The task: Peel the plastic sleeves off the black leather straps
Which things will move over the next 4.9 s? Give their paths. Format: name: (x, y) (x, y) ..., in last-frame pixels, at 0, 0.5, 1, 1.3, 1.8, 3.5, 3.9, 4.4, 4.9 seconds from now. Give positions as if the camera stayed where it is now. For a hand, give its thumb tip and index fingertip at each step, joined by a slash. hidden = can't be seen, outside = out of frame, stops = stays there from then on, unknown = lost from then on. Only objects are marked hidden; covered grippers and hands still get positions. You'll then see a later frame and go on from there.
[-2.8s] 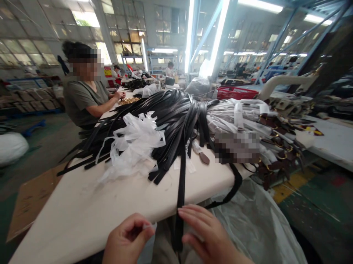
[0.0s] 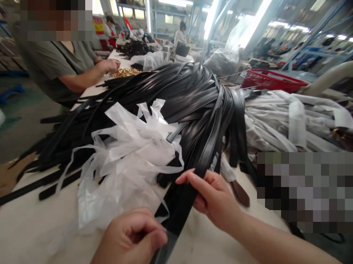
black leather strap: (190, 189) (178, 193) (177, 213) (164, 246) outside hidden hidden hidden hidden
clear plastic sleeve: (165, 249) (154, 253) outside outside outside hidden hidden hidden hidden
pile of translucent plastic sleeves: (130, 161) (130, 161) (130, 161) (130, 161) (130, 161) (130, 161) (123, 166) (119, 170) (123, 182)
left hand: (166, 230)/(162, 246) (166, 219)/(157, 242) (167, 222)/(160, 244) (167, 223)/(163, 240) (168, 221)/(165, 228) unknown
right hand: (186, 177)/(173, 191) (169, 213)/(160, 217) (179, 186)/(184, 190) (174, 201)/(182, 211) (167, 240)/(183, 245) (179, 225)/(173, 218) (135, 241)/(110, 214) (127, 192)/(127, 167) (135, 182)/(128, 164)

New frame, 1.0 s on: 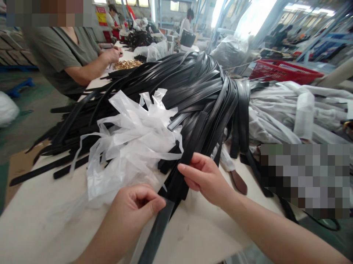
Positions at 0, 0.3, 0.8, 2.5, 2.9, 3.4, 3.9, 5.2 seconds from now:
black leather strap: (174, 192) (162, 219) (151, 247) hidden hidden hidden hidden hidden
clear plastic sleeve: (154, 233) (147, 251) outside hidden hidden hidden hidden hidden
pile of translucent plastic sleeves: (131, 147) (131, 147) (131, 147) (131, 147) (126, 151) (122, 156) (126, 165) hidden
left hand: (165, 199)/(159, 217) (165, 200)/(161, 214) (165, 198)/(163, 204) outside (80, 211)/(84, 208) (39, 229)/(37, 219) unknown
right hand: (176, 168)/(182, 173) (171, 181)/(179, 191) (164, 210)/(178, 219) (175, 201)/(171, 197) (137, 213)/(114, 187) (130, 174)/(130, 153) (137, 165)/(130, 149) unknown

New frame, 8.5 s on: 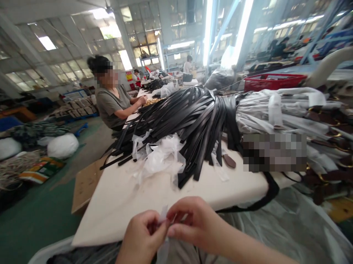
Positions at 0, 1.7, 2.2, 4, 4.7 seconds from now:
clear plastic sleeve: (164, 235) hidden (183, 208) (169, 240) (140, 252)
black leather strap: hidden (199, 160) (192, 169) (193, 195) (160, 199)
right hand: (168, 232)/(167, 220) (194, 161)/(201, 170) (183, 179)/(186, 183) (175, 213)/(165, 214) (163, 178)/(158, 185)

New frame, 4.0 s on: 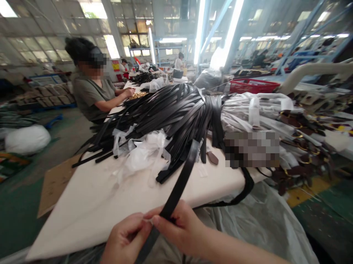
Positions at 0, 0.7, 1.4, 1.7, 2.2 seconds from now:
clear plastic sleeve: (146, 246) outside outside outside outside
black leather strap: (175, 194) (137, 201) (106, 228) (108, 218) outside
left hand: (154, 223)/(151, 241) (121, 230)/(115, 254) (83, 245)/(83, 263) (85, 250)/outside outside
right hand: (154, 215)/(144, 217) (142, 178)/(136, 185) (94, 237)/(93, 233) (113, 196)/(107, 204) outside

